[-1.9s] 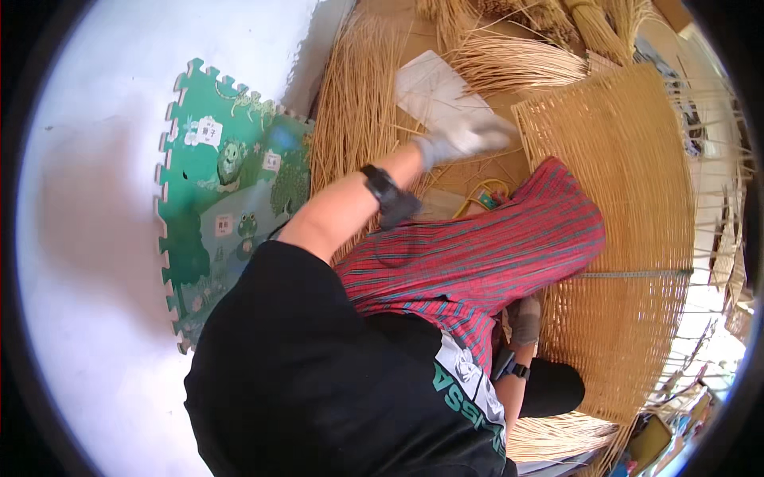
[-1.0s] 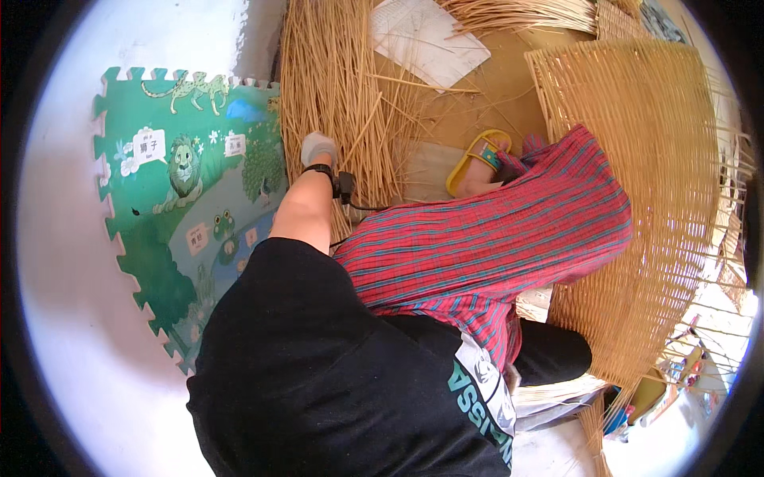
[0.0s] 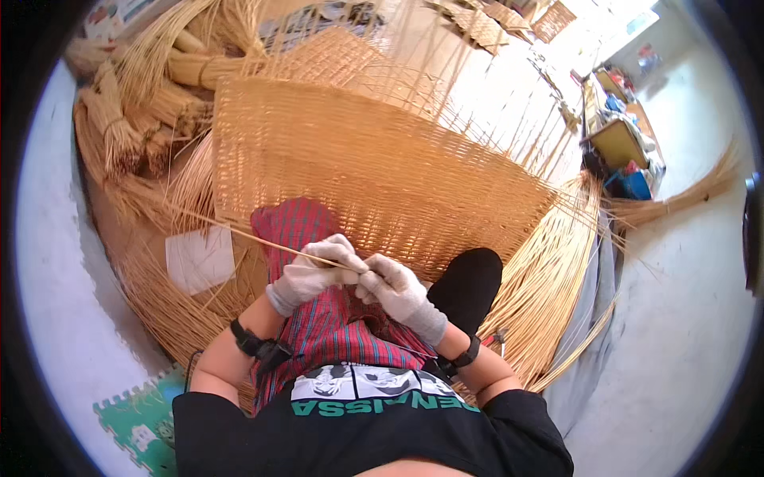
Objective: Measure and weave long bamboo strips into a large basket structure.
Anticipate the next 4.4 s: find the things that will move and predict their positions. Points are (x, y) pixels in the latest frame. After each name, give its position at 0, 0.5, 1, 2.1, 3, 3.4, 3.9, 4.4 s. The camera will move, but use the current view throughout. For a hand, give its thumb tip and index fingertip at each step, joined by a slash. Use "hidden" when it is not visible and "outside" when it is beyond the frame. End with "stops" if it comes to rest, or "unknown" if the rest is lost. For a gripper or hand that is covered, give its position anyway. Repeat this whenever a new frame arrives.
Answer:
large woven basket: (376, 173) (376, 173) (376, 173) (390, 187) (377, 185) (355, 169) stops
thin bamboo strip: (281, 247) (434, 194) (453, 153) hidden hidden hidden hidden hidden
left hand: (357, 279)/(362, 270) (387, 169)/(395, 171) (400, 137)/(406, 135) (468, 79)/(476, 66) (387, 53)/(383, 42) (314, 87)/(308, 90) (322, 103)/(315, 106) (337, 105)/(332, 102)
right hand: (363, 275)/(358, 277) (479, 215)/(476, 215) (498, 204)/(495, 198) (448, 174)/(462, 136) (404, 153)/(410, 116) (336, 105)/(351, 99) (335, 98)/(363, 97) (349, 103)/(346, 98)

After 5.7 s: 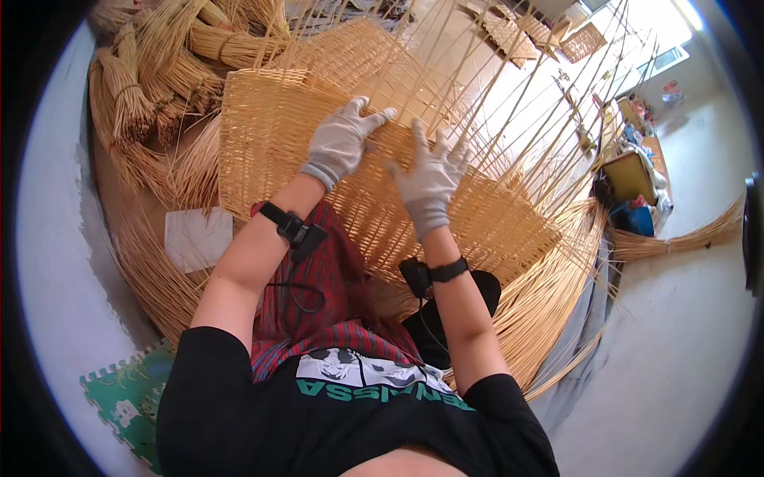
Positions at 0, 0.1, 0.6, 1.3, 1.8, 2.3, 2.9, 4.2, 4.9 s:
large woven basket: (380, 185) (378, 191) (399, 196) (411, 211) (399, 200) (390, 189) (397, 158) (413, 175) (412, 190)
tape measure: hidden hidden (423, 372) (425, 357) (427, 346) (451, 226) (449, 186) (426, 291) hidden
left hand: (373, 141)/(390, 111) (363, 141)/(386, 115) (375, 152)/(387, 133) (447, 153)/(450, 148) (447, 168)/(455, 160) (370, 218)/(401, 195) (391, 183)/(427, 139) (384, 206)/(420, 158) (554, 220)/(541, 183)
right hand: (396, 157)/(425, 121) (390, 162)/(414, 125) (448, 258)/(460, 240) (395, 378)/(387, 365) (422, 363)/(422, 337) (435, 223)/(444, 215) (435, 178)/(436, 181) (422, 283)/(423, 279) (385, 272)/(381, 272)

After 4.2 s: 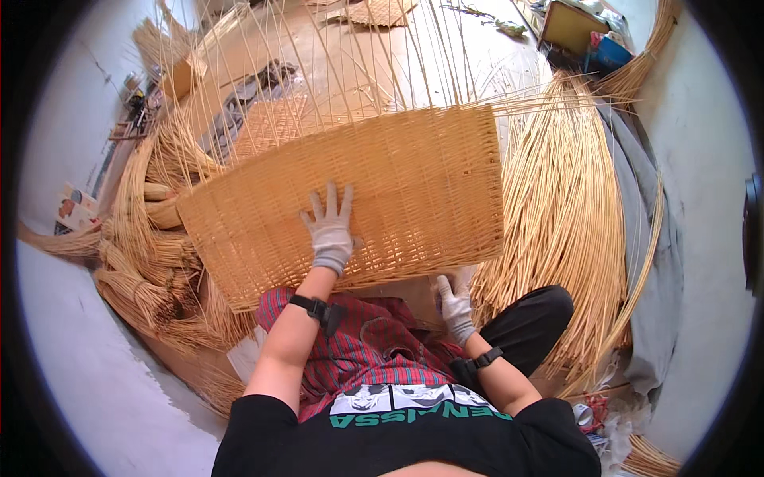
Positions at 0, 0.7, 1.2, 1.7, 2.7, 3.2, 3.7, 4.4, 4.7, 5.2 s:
large woven basket: (358, 203) (358, 219) (442, 164) (410, 141) (370, 211) (382, 240) (378, 217) (379, 230) (381, 226) (382, 238)
tape measure: (444, 285) hidden hidden (394, 288) (457, 344) (490, 372) stops
left hand: (357, 243)/(349, 186) (498, 134)/(461, 113) (532, 112)/(472, 55) (330, 233)/(291, 208) (305, 290)/(288, 279) (435, 196)/(445, 165) (460, 126)/(457, 109) (475, 132)/(472, 125) (472, 157)/(465, 127) (475, 156)/(469, 125)
right hand: (439, 279)/(441, 274) (405, 292)/(404, 293) (447, 244)/(439, 249) (376, 275)/(371, 268) (437, 361)/(428, 340) (560, 135)/(552, 121) (538, 118)/(531, 97) (535, 121)/(527, 113) (516, 115)/(512, 112) (519, 136)/(525, 136)

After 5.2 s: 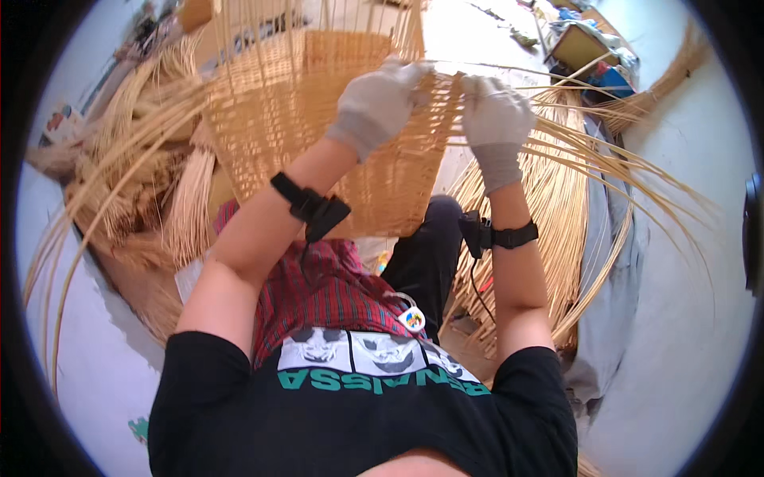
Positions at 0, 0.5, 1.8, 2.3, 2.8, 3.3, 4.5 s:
large woven basket: (328, 137) (333, 152) (332, 140) (319, 147) (320, 150) (322, 142) (311, 140)
left hand: (425, 87)/(425, 62) (404, 92)/(396, 61) (282, 198)/(290, 168) (245, 163)/(217, 152) (200, 175)/(195, 150) (203, 188)/(190, 183) (253, 182)/(233, 152)
right hand: (468, 78)/(477, 86) (466, 67)/(479, 73) (411, 197)/(450, 177) (307, 125)/(315, 90) (206, 281)/(169, 286) (362, 126)/(371, 115) (331, 159)/(337, 151)

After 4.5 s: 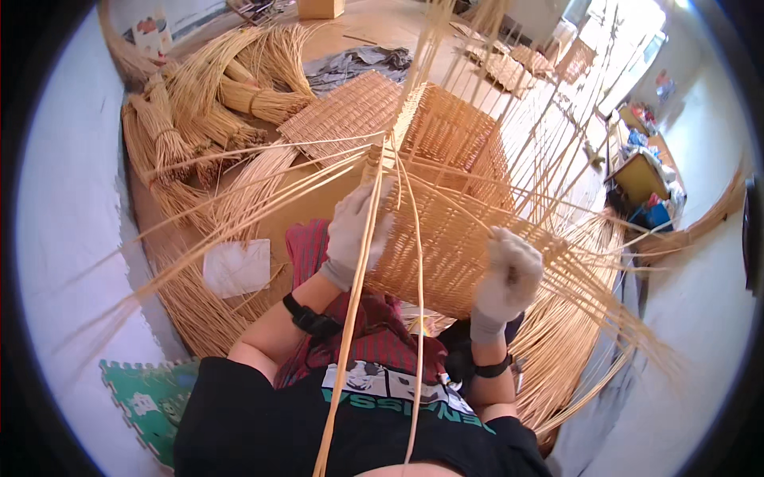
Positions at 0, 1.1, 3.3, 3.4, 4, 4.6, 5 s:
large woven basket: (454, 209) (466, 215) (456, 209) (454, 209) (460, 214) (462, 211) (439, 204)
left hand: (388, 219)/(386, 183) (375, 193)/(388, 210) (498, 237)/(525, 206) (497, 236)/(523, 203) (533, 243)/(549, 227) (452, 228)/(462, 217) (357, 183)/(351, 177)
right hand: (497, 244)/(507, 242) (387, 319)/(389, 309) (560, 174)/(582, 152) (553, 157)/(584, 126) (554, 258)/(578, 244) (550, 253)/(572, 242) (359, 241)/(353, 221)

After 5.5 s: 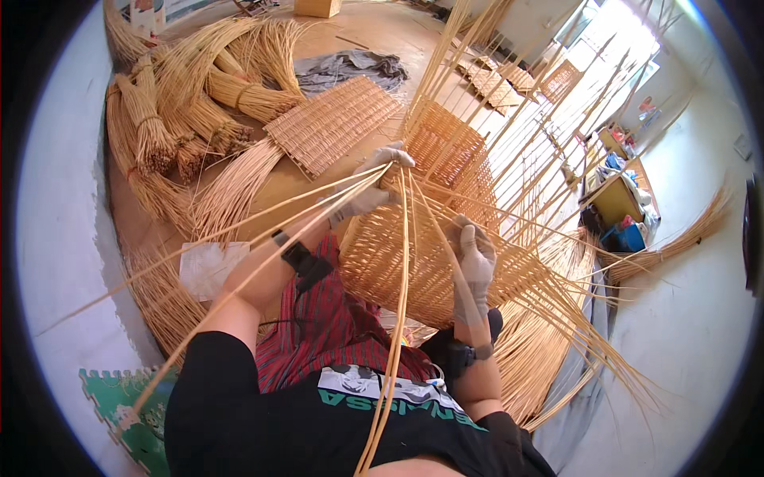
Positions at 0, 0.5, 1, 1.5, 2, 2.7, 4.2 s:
large woven basket: (430, 227) (428, 227) (431, 221) (436, 222) (451, 230) (460, 234) (453, 233)
left hand: (407, 204)/(410, 167) (401, 185)/(401, 165) (388, 201)/(389, 181) (380, 194)/(385, 179) (429, 234)/(436, 198) (466, 242)/(498, 223) (370, 203)/(371, 176)
right hand: (464, 227)/(458, 217) (457, 151)/(461, 127) (434, 161)/(479, 136) (463, 173)/(488, 148) (489, 216)/(495, 203) (559, 243)/(569, 229) (429, 145)/(434, 131)

